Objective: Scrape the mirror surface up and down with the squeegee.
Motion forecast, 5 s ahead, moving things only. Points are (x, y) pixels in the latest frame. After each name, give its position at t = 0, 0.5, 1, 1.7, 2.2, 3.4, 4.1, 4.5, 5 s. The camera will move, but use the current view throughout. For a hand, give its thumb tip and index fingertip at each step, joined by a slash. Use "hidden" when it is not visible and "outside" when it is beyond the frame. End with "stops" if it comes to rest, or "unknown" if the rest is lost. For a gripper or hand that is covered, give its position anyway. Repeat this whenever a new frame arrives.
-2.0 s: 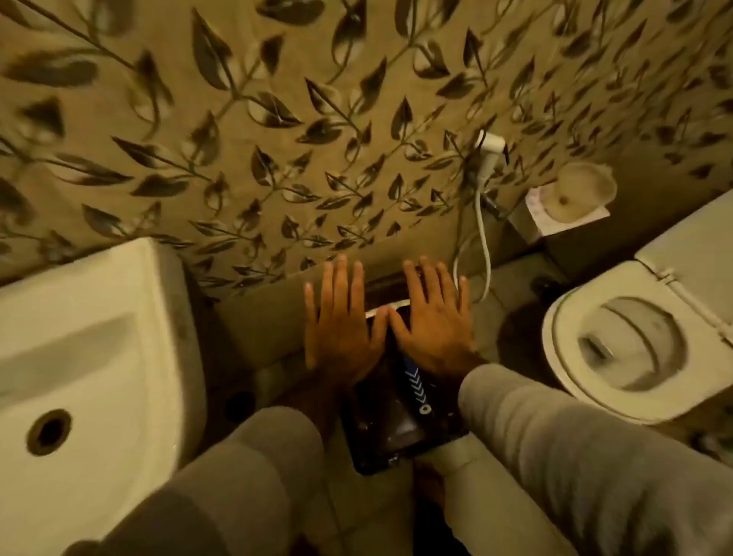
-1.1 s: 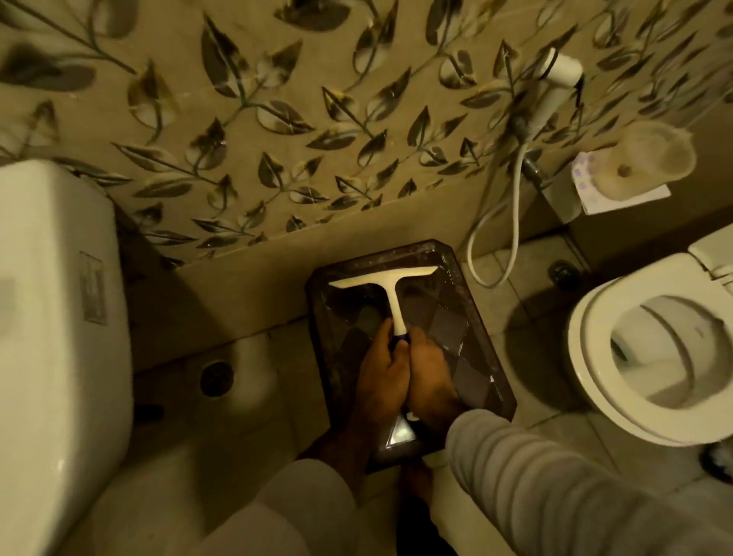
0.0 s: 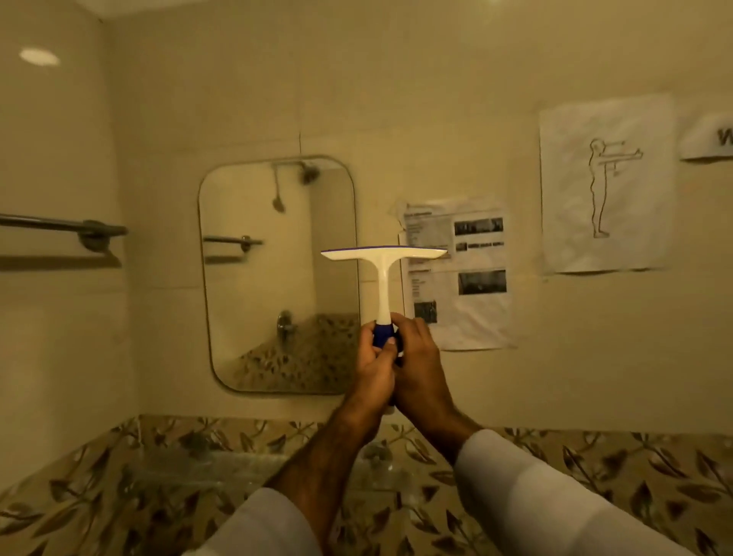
white squeegee with blue handle: (384, 315) (339, 283) (305, 274) (287, 287) (285, 274) (292, 211) (299, 273) (302, 313) (306, 357)
left hand: (390, 336)/(390, 318) (343, 299)/(347, 289) (312, 287)/(313, 283) (294, 300)/(296, 295) (293, 284)/(292, 280) (299, 217)/(290, 212) (308, 282)/(302, 274) (311, 324)/(305, 314) (317, 368)/(310, 361)
right hand: (372, 353)/(385, 314) (353, 315)/(349, 285) (357, 278)/(367, 245) (368, 279)/(379, 249) stops

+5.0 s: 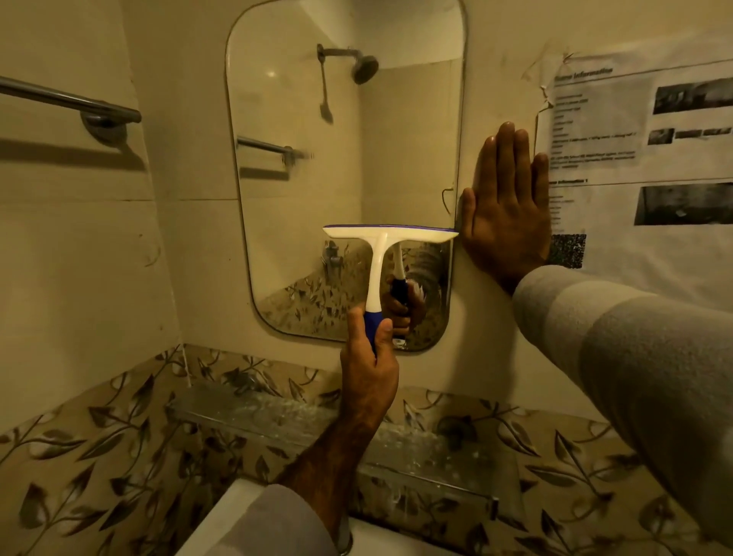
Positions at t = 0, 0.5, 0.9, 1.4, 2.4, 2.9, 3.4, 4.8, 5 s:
white squeegee with blue handle: (373, 303) (373, 343) (371, 378) (371, 385) (362, 419) (357, 406) (342, 309) (334, 114) (334, 159)
left hand: (388, 319)/(378, 308) (385, 358)/(374, 347) (382, 394)/(370, 380) (382, 403)/(373, 389) (373, 439)/(364, 422) (368, 424)/(358, 408) (356, 327)/(352, 322) (344, 126)/(337, 124) (345, 171)/(336, 161)

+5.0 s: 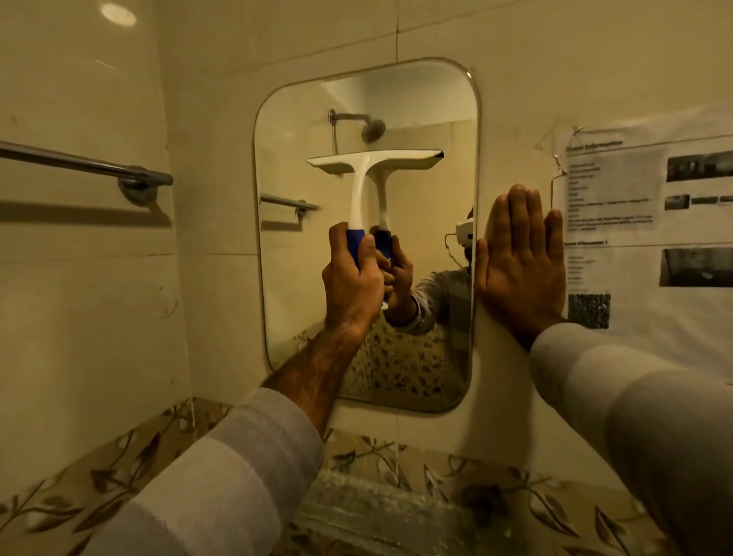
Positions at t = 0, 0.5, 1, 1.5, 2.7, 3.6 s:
white squeegee with blue handle: (356, 221) (358, 376) (355, 474) (347, 493) (311, 141) (317, 333)
left hand: (366, 233)/(358, 223) (368, 391)/(359, 378) (364, 494)/(355, 472) (357, 511)/(352, 498) (319, 151)/(315, 151) (327, 346)/(323, 334)

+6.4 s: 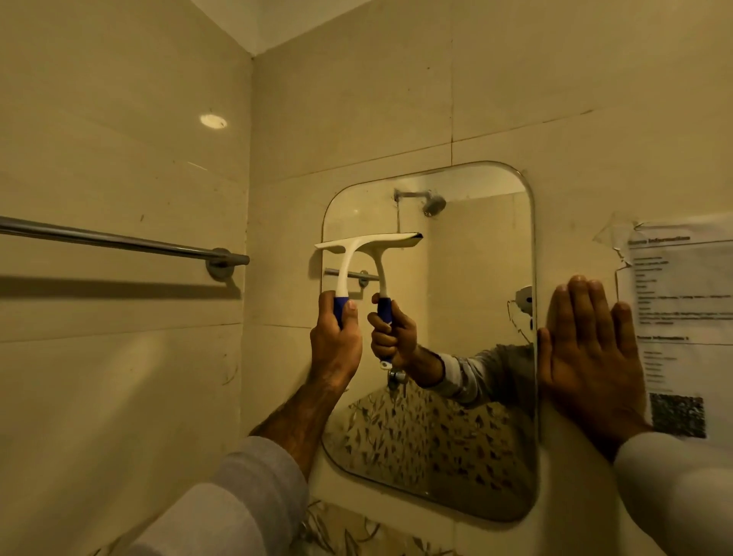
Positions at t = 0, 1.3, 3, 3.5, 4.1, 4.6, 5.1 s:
white squeegee with blue handle: (341, 291) (337, 530) (318, 228) (327, 246) (327, 264) (320, 349) (309, 467)
left hand: (350, 299)/(347, 297) (345, 548)/(342, 539) (326, 239)/(321, 237) (336, 255)/(331, 254) (335, 273)/(331, 270) (328, 358)/(325, 355) (317, 480)/(317, 474)
right hand: (545, 334)/(569, 286) (545, 393)/(567, 347) unknown

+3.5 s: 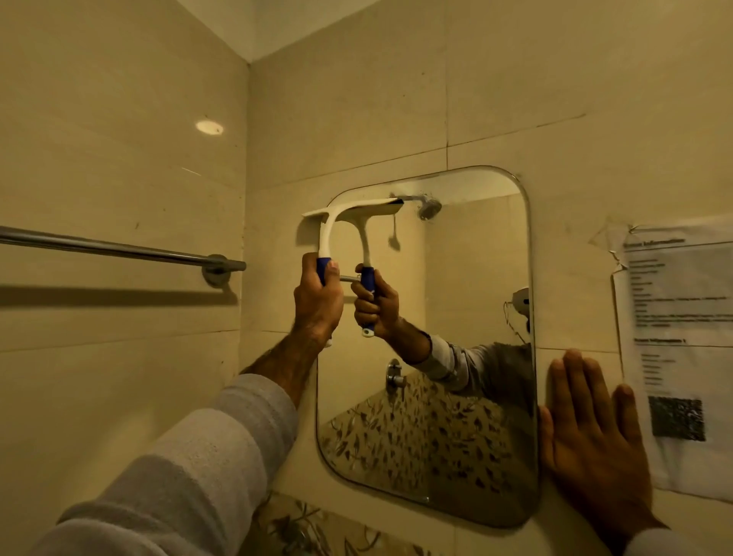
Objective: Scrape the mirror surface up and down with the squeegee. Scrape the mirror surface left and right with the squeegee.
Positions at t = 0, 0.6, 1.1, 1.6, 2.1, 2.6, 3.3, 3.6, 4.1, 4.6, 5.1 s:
white squeegee with blue handle: (324, 252) (324, 270) (318, 355) (307, 476) (310, 540) outside (308, 424) (338, 319) (400, 247) (422, 225) (428, 207)
left hand: (333, 260)/(328, 260) (332, 278)/(328, 276) (326, 365)/(323, 361) (316, 489)/(315, 483) outside/(316, 545) outside (316, 442)/(316, 439) (347, 334)/(346, 327) (406, 262)/(401, 255) (426, 240)/(419, 224) (426, 219)/(430, 207)
right hand: (392, 277)/(375, 281) (388, 282)/(372, 293) (542, 414)/(561, 361) (543, 412)/(563, 361) (544, 411)/(566, 361) (545, 411)/(567, 359) (549, 406)/(563, 359) (534, 300)/(553, 251) (524, 296)/(544, 252) stops

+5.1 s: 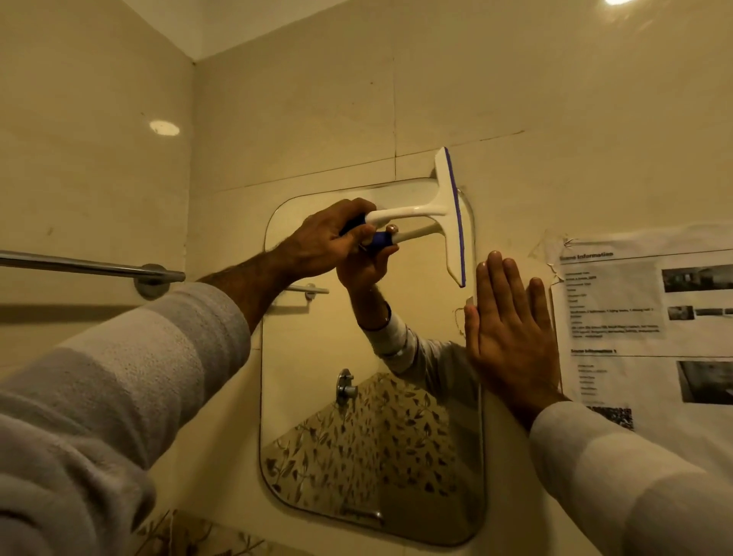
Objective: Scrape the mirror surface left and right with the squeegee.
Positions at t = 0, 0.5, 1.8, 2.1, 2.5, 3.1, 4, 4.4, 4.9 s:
white squeegee with blue handle: (376, 217) (314, 227) (212, 249) (206, 251) (182, 249) (362, 258) (389, 272) (313, 274) (239, 281)
left hand: (373, 228)/(378, 216) (310, 239)/(320, 235) (203, 259)/(206, 253) (198, 262)/(199, 254) (174, 259)/(170, 250) (354, 272)/(363, 261) (386, 286)/(392, 269) (311, 288)/(321, 278) (233, 293)/(241, 287)
right hand: (471, 309)/(488, 265) (470, 309)/(488, 265) (472, 310)/(489, 263) (471, 310)/(490, 263) (472, 310)/(490, 263) (473, 308)/(490, 264) (487, 319)/(491, 271) stops

